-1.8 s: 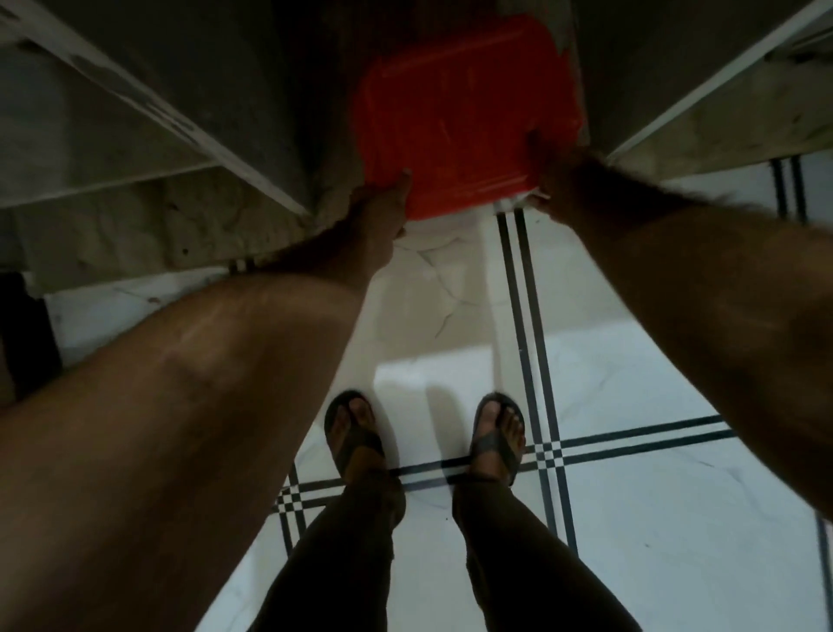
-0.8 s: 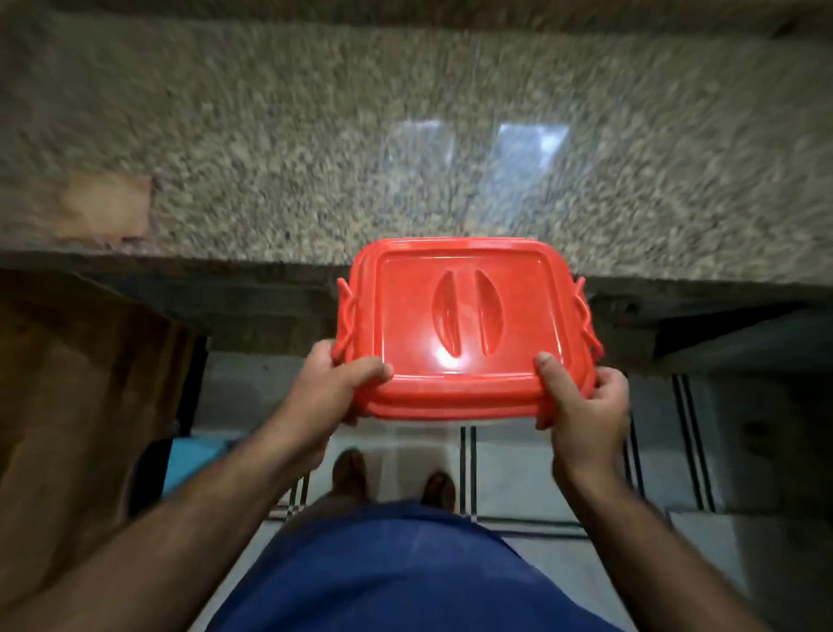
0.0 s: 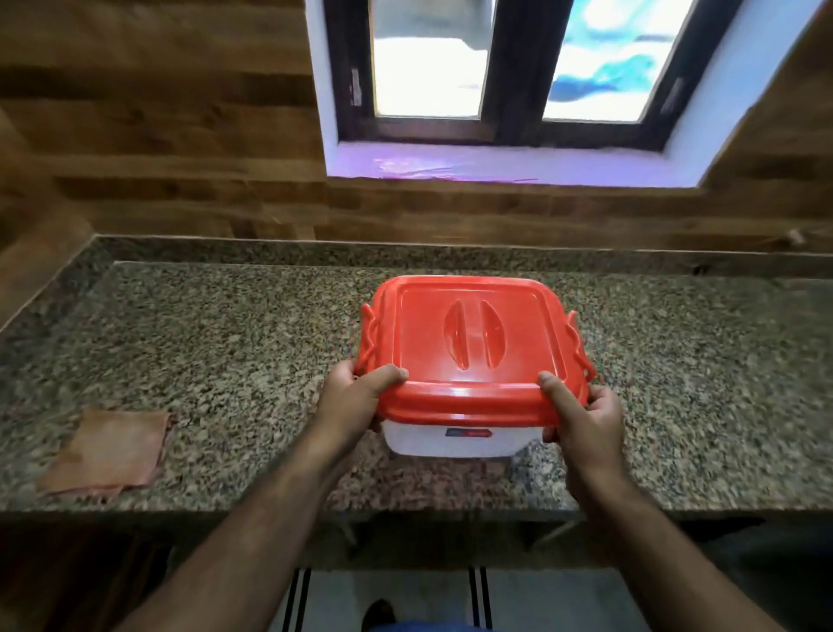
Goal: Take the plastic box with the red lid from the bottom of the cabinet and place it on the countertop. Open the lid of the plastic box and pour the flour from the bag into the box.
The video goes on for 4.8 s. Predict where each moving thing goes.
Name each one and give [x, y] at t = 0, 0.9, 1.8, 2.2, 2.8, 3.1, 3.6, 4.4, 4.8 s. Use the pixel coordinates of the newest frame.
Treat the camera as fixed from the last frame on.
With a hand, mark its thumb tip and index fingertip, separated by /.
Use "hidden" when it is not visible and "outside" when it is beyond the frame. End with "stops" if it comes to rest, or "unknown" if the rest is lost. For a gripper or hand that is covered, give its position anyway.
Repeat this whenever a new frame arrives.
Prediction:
red plastic lid: [474, 347] [466, 336] [454, 337] [456, 317] [573, 215] [624, 209] [580, 354] [574, 394] [574, 394]
translucent plastic box: [466, 410] [481, 356] [479, 356] [477, 363] [488, 319] [483, 321] [486, 318] [475, 329] [475, 329]
left hand: [401, 374]/[389, 366] [386, 299]/[390, 327] [369, 308]/[379, 317] [352, 295]/[393, 316] [511, 352]/[488, 323] [544, 359]/[508, 360] [540, 361]/[502, 362] [446, 257]/[433, 273] outside
right hand: [543, 376]/[566, 385] [572, 297]/[565, 331] [543, 301]/[558, 300] [546, 270]/[575, 259] [634, 199]/[685, 186] [652, 232]/[699, 217] [590, 388]/[581, 378] [479, 206]/[475, 199] outside

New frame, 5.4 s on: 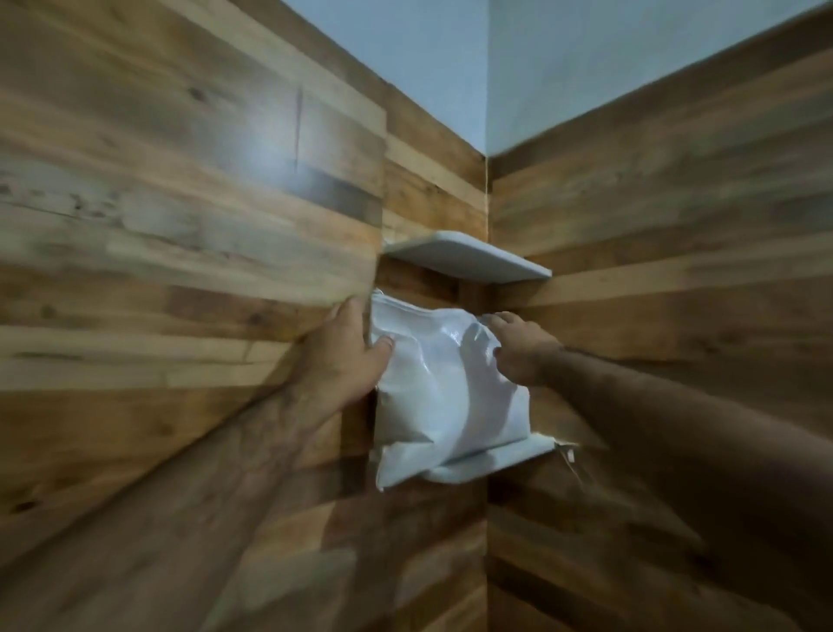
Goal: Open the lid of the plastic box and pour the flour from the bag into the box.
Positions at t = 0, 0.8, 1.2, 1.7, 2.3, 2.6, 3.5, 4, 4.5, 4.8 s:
white zippered flour bag: [445, 388] [447, 390] [585, 434] hidden hidden hidden hidden hidden hidden hidden
left hand: [392, 337]/[371, 313] [403, 286]/[406, 292] [476, 286]/[477, 293] unknown
right hand: [497, 354]/[483, 318] [488, 307]/[485, 313] [569, 288]/[578, 299] outside unknown

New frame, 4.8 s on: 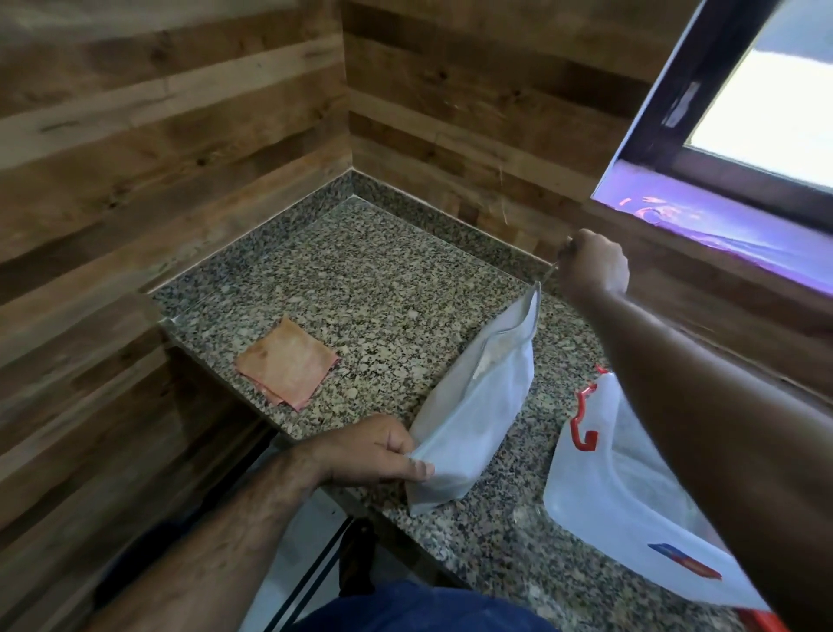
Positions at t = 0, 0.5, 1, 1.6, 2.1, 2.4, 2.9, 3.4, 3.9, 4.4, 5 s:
white zippered flour bag: [475, 401] [468, 401] [461, 405] [479, 284] [619, 154] [709, 175] [743, 204] [795, 295] outside [828, 360] outside
left hand: [435, 471]/[386, 470] [420, 332]/[404, 390] [422, 309]/[412, 371] [420, 189]/[427, 258] [467, 6]/[488, 72] [507, 10]/[504, 61] outside outside/[774, 27] outside outside outside
right hand: [565, 246]/[570, 253] [490, 291]/[525, 344] [507, 307]/[506, 327] [511, 155]/[538, 207] outside outside outside outside outside outside outside

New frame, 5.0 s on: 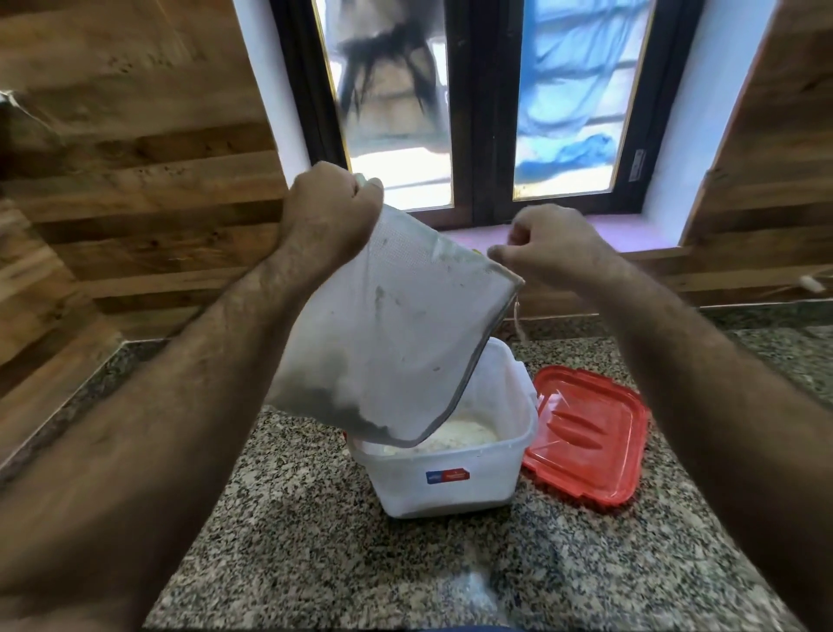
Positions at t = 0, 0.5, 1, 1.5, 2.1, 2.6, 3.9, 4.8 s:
white zippered flour bag: [388, 326] [406, 344] [397, 363] [416, 371] [405, 350] [410, 365] [422, 372] [414, 370]
left hand: [369, 173]/[361, 218] [413, 189]/[396, 241] [280, 328]/[291, 363] [319, 331]/[311, 360] [333, 261]/[302, 315] [311, 268]/[298, 316] [388, 304]/[350, 314] [377, 294]/[338, 308]
right hand: [487, 249]/[512, 258] [448, 261]/[447, 270] [465, 300]/[459, 302] [495, 315]/[486, 318] [425, 289]/[440, 257] [395, 320]/[426, 320] [403, 304]/[431, 310] [470, 325]/[479, 271]

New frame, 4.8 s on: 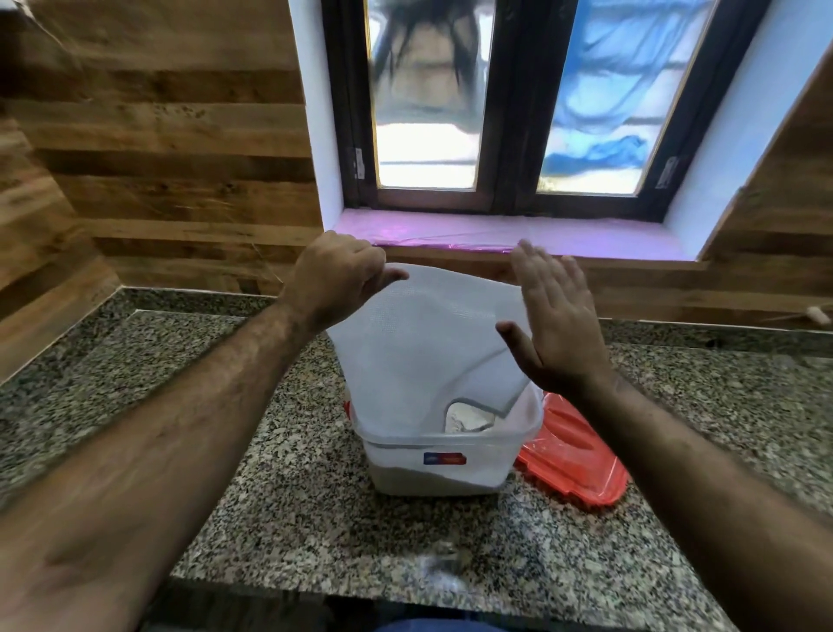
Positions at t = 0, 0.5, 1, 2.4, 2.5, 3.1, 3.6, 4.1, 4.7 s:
white zippered flour bag: [429, 349] [421, 347] [425, 349] [425, 348] [424, 345] [394, 315] [343, 272] [272, 318] [247, 458]
left hand: [402, 267]/[360, 277] [407, 269]/[368, 278] [399, 261]/[357, 272] [420, 311]/[384, 298] [411, 306]/[370, 303] [361, 263]/[343, 277] [274, 241]/[276, 271] [196, 293]/[223, 295] [207, 428]/[203, 416]
right hand: [495, 311]/[509, 257] [457, 319]/[483, 248] [474, 301]/[500, 266] [548, 280]/[517, 285] [553, 272]/[515, 282] [492, 255]/[501, 252] [432, 239]/[488, 227] [339, 300]/[338, 295] [292, 419]/[315, 408]

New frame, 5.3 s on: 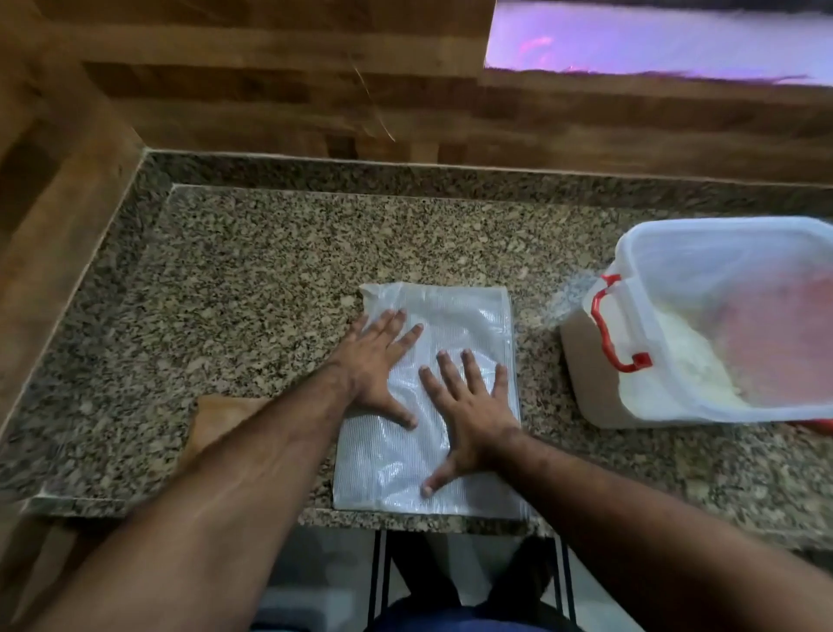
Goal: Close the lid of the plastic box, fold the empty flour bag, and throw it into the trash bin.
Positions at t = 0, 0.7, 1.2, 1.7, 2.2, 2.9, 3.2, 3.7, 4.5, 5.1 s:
red plastic lid: [787, 349] [787, 349] [787, 349] [787, 349] outside [799, 214] [741, 289] [716, 313] [702, 318] [722, 314]
translucent plastic box: [709, 326] [709, 326] [709, 326] [709, 326] [709, 326] [709, 326] [709, 326] [709, 326] [719, 405] [734, 406]
white zippered flour bag: [427, 397] [449, 421] [506, 408] stops
left hand: [420, 419]/[417, 320] [424, 303]/[458, 254] outside outside/[815, 376] outside/[827, 360] [801, 159]/[729, 170] [736, 270]/[675, 269] [719, 291]/[651, 284] [717, 244]/[638, 209] [732, 248]/[648, 278]
right hand: [421, 490]/[429, 363] [482, 417]/[465, 354] outside [799, 396]/[796, 377] outside outside outside outside outside outside

